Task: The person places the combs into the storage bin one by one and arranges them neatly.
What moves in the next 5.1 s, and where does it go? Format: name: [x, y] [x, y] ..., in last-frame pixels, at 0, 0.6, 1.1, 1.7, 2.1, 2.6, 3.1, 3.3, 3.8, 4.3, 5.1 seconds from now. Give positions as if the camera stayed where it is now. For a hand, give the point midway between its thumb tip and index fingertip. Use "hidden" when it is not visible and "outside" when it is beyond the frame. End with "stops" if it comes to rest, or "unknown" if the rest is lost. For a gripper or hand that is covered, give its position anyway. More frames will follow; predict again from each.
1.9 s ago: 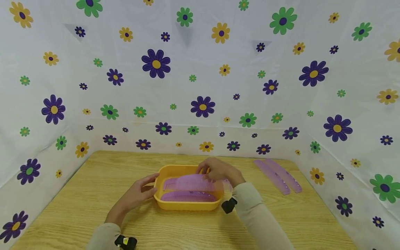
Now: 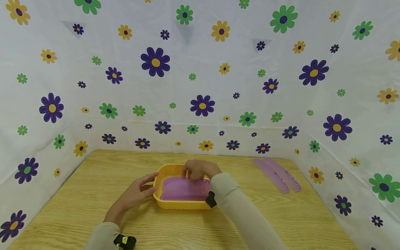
purple plastic comb: [189, 187] [187, 190] [186, 193] [185, 194] [185, 194] stops
right hand: [189, 179] [187, 185] [187, 186] [187, 187] [187, 187] [186, 187] [188, 185] [190, 182] [198, 177] [211, 173] [232, 168]

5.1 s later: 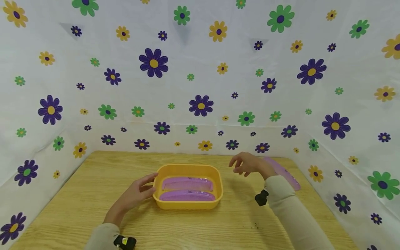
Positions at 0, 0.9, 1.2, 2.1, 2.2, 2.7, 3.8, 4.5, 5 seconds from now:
purple plastic comb: [271, 175] [271, 175] [271, 175] [271, 175] [267, 172] [268, 173] [258, 178] [250, 175] [244, 170]
right hand: [232, 168] [256, 167] [262, 169] [266, 171] [268, 172] [270, 173] [263, 174] [253, 169] [247, 164]

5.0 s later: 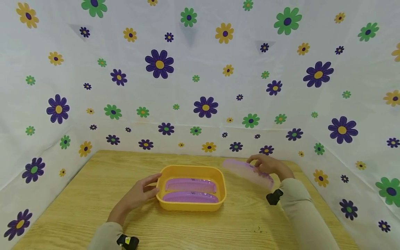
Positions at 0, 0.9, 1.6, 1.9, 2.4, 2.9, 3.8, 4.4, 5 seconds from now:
purple plastic comb: [249, 173] [233, 168] [222, 169] [216, 169] [206, 171] [198, 176] [193, 179] [191, 182] [192, 183]
right hand: [251, 166] [234, 162] [223, 162] [217, 163] [210, 164] [202, 168] [198, 171] [197, 175] [198, 174]

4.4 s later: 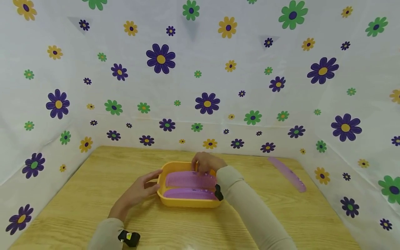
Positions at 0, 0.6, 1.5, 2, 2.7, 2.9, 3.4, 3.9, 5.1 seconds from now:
right hand: [198, 172] [199, 171] [199, 173] [203, 170] [215, 165] [220, 165] [237, 168] [255, 168] [287, 170]

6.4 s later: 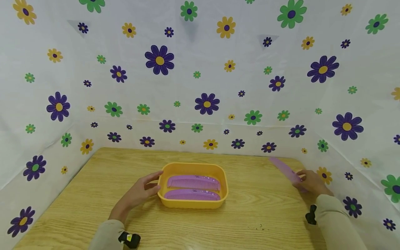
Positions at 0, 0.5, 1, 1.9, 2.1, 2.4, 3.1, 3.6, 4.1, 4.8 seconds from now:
purple plastic comb: [288, 173] [288, 174] [285, 174] [266, 169] [262, 167] [256, 167] [239, 165] [231, 168] [223, 170] [210, 176]
right hand: [294, 177] [297, 176] [294, 173] [275, 168] [271, 167] [266, 165] [250, 163] [241, 164] [235, 166] [223, 171]

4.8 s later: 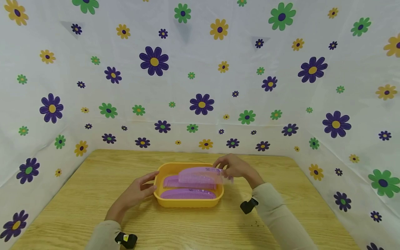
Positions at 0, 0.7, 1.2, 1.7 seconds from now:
purple plastic comb: [206, 175] [196, 181] [191, 185] [189, 189]
right hand: [218, 170] [210, 174] [206, 178] [203, 181]

